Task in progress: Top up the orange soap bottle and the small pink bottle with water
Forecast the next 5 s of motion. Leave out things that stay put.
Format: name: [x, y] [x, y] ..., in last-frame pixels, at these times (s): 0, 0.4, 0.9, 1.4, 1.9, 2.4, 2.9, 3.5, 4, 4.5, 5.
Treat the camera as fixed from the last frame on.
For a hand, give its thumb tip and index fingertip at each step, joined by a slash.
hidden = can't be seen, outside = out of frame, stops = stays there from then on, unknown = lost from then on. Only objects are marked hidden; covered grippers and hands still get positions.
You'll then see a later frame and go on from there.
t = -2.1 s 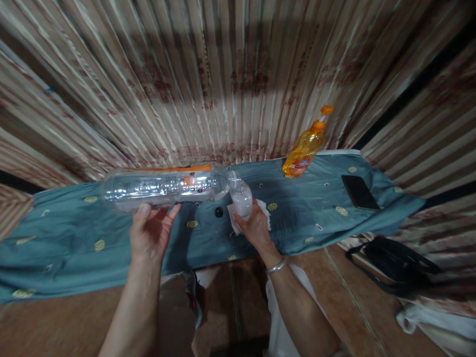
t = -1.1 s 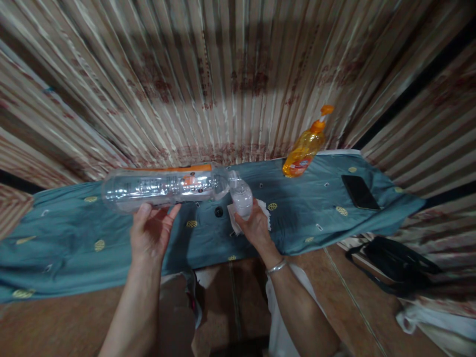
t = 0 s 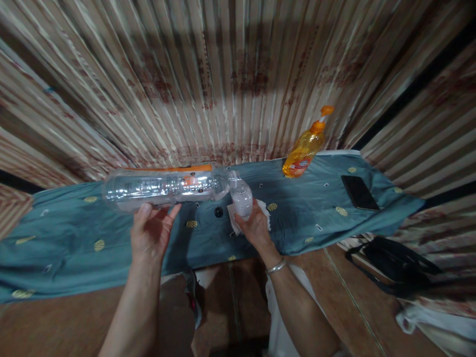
left hand: [154, 201]/[147, 201] [153, 201]/[147, 200] [155, 200]/[148, 202] [152, 203]/[147, 200] [153, 200]/[147, 201] [152, 203]/[148, 199] [153, 202]/[148, 202] [151, 200]/[148, 203] [150, 201]/[147, 205] [148, 203]/[146, 212] [148, 205]/[146, 208]

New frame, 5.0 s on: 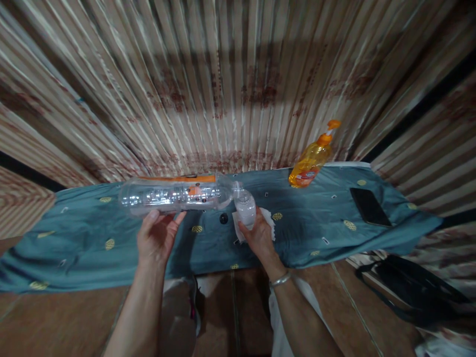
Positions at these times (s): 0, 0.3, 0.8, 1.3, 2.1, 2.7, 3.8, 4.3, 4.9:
left hand: [160, 208]/[157, 210] [156, 208]/[154, 210] [152, 210]/[149, 212] [152, 211]/[148, 214] [157, 207]/[154, 211] [155, 204]/[155, 210] [157, 205]/[155, 209] [159, 205]/[156, 206] [158, 206]/[157, 205]

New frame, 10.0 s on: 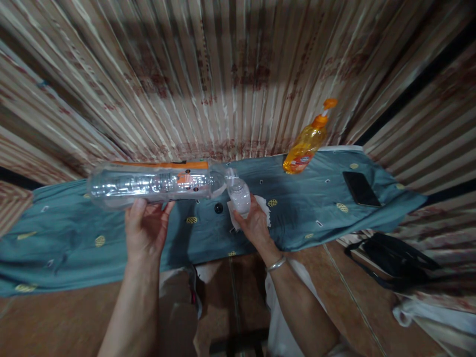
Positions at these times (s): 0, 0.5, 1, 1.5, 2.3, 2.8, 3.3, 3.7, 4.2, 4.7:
large clear plastic bottle with orange label: [158, 183] [158, 183] [158, 184] [158, 183] [160, 183] [161, 182] [168, 183] [171, 181] stops
left hand: [145, 198]/[142, 195] [145, 197]/[141, 196] [145, 197]/[142, 195] [145, 197]/[141, 195] [147, 198]/[144, 197] [147, 197]/[145, 196] [153, 196]/[152, 200] [157, 195]/[154, 198] stops
right hand: [234, 209]/[245, 194] [234, 209]/[245, 194] [234, 209]/[246, 193] [235, 210]/[245, 193] [234, 209]/[245, 194] [234, 209]/[246, 194] [233, 210]/[252, 192] [233, 211]/[255, 191] [232, 211]/[255, 190] [236, 210]/[249, 194]

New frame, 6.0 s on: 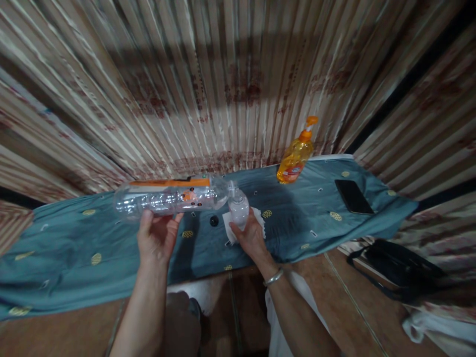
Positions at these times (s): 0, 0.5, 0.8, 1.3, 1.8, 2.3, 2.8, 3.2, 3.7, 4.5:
large clear plastic bottle with orange label: [173, 197] [170, 198] [170, 198] [169, 198] [167, 198] [164, 198] stops
left hand: [151, 206]/[158, 204] [153, 207]/[154, 199] [154, 209]/[155, 206] [153, 211]/[151, 208] [158, 212]/[154, 211] [158, 209]/[155, 208] [156, 210]/[151, 210] [154, 210]/[150, 210] [153, 210]/[151, 211] [156, 209]/[154, 204]

